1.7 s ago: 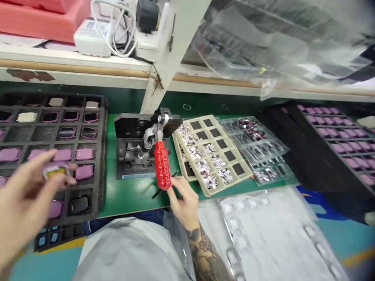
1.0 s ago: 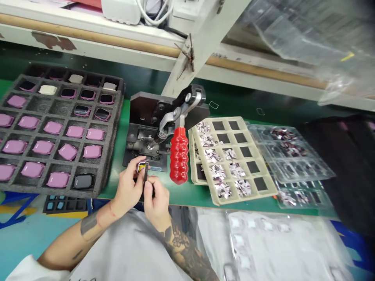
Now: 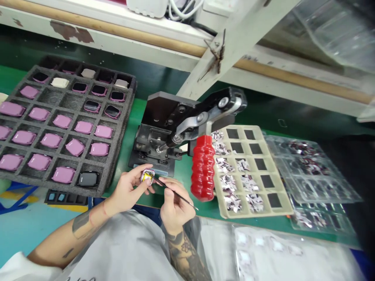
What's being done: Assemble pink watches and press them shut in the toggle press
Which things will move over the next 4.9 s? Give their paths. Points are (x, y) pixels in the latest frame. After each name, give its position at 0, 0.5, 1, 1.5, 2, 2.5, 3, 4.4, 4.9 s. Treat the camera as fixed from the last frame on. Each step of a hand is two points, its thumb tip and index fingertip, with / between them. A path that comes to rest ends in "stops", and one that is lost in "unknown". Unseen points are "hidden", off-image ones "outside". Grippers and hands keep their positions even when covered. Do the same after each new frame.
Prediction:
black tweezers: (175, 194) (174, 195) (179, 182) (179, 178) (179, 175) stops
pink watch body: (148, 176) (147, 177) (145, 174) (147, 176) (148, 181) (158, 189) (158, 192) hidden hidden
small pink watch button: hidden hidden hidden hidden (232, 134) (219, 171) (165, 190) hidden hidden
left hand: (152, 181)/(154, 166) (151, 181)/(154, 166) (150, 178)/(151, 162) (148, 178)/(148, 167) (150, 183)/(150, 177) (161, 192)/(162, 190) (163, 196)/(162, 196) unknown
right hand: (165, 187)/(164, 184) (163, 186)/(162, 185) (177, 184)/(176, 180) (204, 180)/(201, 171) (229, 142)/(225, 139) (215, 174)/(214, 167) (166, 190)/(166, 190) (285, 243)/(296, 245) (288, 272)/(286, 260)

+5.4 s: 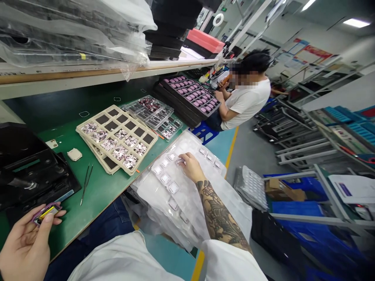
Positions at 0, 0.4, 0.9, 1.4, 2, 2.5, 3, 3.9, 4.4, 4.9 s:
red toggle press lever: outside outside outside outside outside (11, 99) (35, 45) (35, 45) (11, 92) outside
pink watch body: (47, 213) (59, 213) (17, 231) (22, 222) (4, 233) (26, 233) (6, 246) outside outside hidden
assembled pink watch: hidden hidden hidden hidden hidden hidden (13, 195) (54, 189) outside hidden
pink watch back cover: (179, 162) (119, 188) (14, 234) (21, 219) (3, 230) (25, 233) (6, 245) outside outside hidden
left hand: (54, 210)/(44, 204) (66, 209)/(66, 200) (45, 223)/(42, 205) (32, 220)/(43, 206) (24, 229)/(37, 214) (40, 229)/(48, 210) (35, 234)/(21, 230) (44, 199)/(51, 179) outside outside
right hand: (181, 161)/(177, 158) (125, 182)/(117, 181) (52, 223)/(21, 226) (46, 213)/(41, 207) (29, 219)/(32, 214) unknown

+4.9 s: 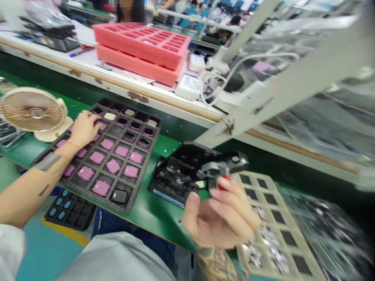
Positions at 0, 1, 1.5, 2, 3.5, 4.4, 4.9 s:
red toggle press lever: (224, 183) (208, 197) stops
black tweezers: (213, 225) (222, 252) (215, 235) (196, 225) (220, 237) (192, 218) (192, 218)
pink watch body: (129, 137) (139, 172) (168, 207) (167, 207) (168, 201) (166, 207) (164, 208)
left hand: (102, 123)/(102, 119) (143, 179)/(143, 163) (169, 211)/(170, 200) (169, 211)/(169, 197) (168, 199)/(166, 193) (170, 211)/(163, 202) (166, 212)/(163, 202)
right hand: (191, 192)/(209, 193) (210, 231)/(210, 223) (200, 220)/(193, 214) (191, 219)/(190, 219) (220, 233)/(213, 234) (267, 244)/(257, 238) (262, 245)/(252, 243)

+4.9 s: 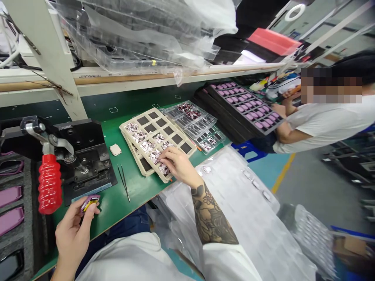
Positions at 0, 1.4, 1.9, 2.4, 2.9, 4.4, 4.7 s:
pink watch body: (90, 204) (93, 215) (105, 201) (101, 200) (94, 196) (85, 207) (85, 203)
pink watch back cover: hidden hidden hidden (205, 167) hidden (85, 205) (85, 203)
small pink watch button: (159, 159) (95, 209) hidden hidden hidden hidden hidden
left hand: (93, 206)/(89, 198) (100, 212)/(99, 221) (110, 204)/(108, 193) (106, 200)/(99, 191) (95, 196)/(95, 186) (84, 209)/(86, 206) (82, 206)/(82, 197)
right hand: (160, 157)/(158, 161) (102, 218)/(91, 210) (193, 180)/(189, 174) (208, 172)/(206, 170) unknown

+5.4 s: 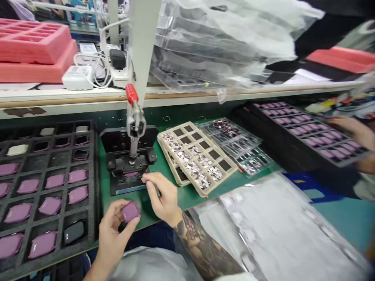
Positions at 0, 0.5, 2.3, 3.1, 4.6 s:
red toggle press lever: (132, 94) (132, 94) (139, 150) (132, 171) (132, 171)
black tweezers: (156, 185) (156, 185) hidden (163, 198) (165, 195)
pink watch body: (130, 212) (126, 191) hidden hidden hidden
pink watch back cover: (130, 211) (126, 190) hidden hidden hidden
left hand: (135, 214)/(127, 202) (127, 195)/(126, 182) (64, 158)/(69, 153) unknown
right hand: (149, 182)/(141, 172) (137, 182)/(130, 171) (125, 191)/(117, 182) (167, 198)/(161, 190) (166, 193)/(163, 194)

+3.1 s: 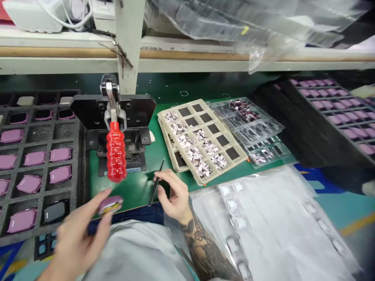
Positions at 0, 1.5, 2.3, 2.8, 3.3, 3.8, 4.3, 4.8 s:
black tweezers: (156, 183) (159, 181) (158, 165) stops
pink watch body: hidden hidden (129, 181) (130, 180) (125, 178) (119, 176) (126, 182) (116, 186)
pink watch back cover: hidden hidden hidden (243, 189) (172, 184) (122, 175) (126, 181) (116, 185)
right hand: (162, 183)/(155, 175) (159, 179)/(156, 181) (207, 179)/(204, 170) (242, 194)/(238, 189) (169, 187)/(173, 178) (125, 181)/(118, 176) (128, 180)/(125, 178) (197, 161)/(196, 157)

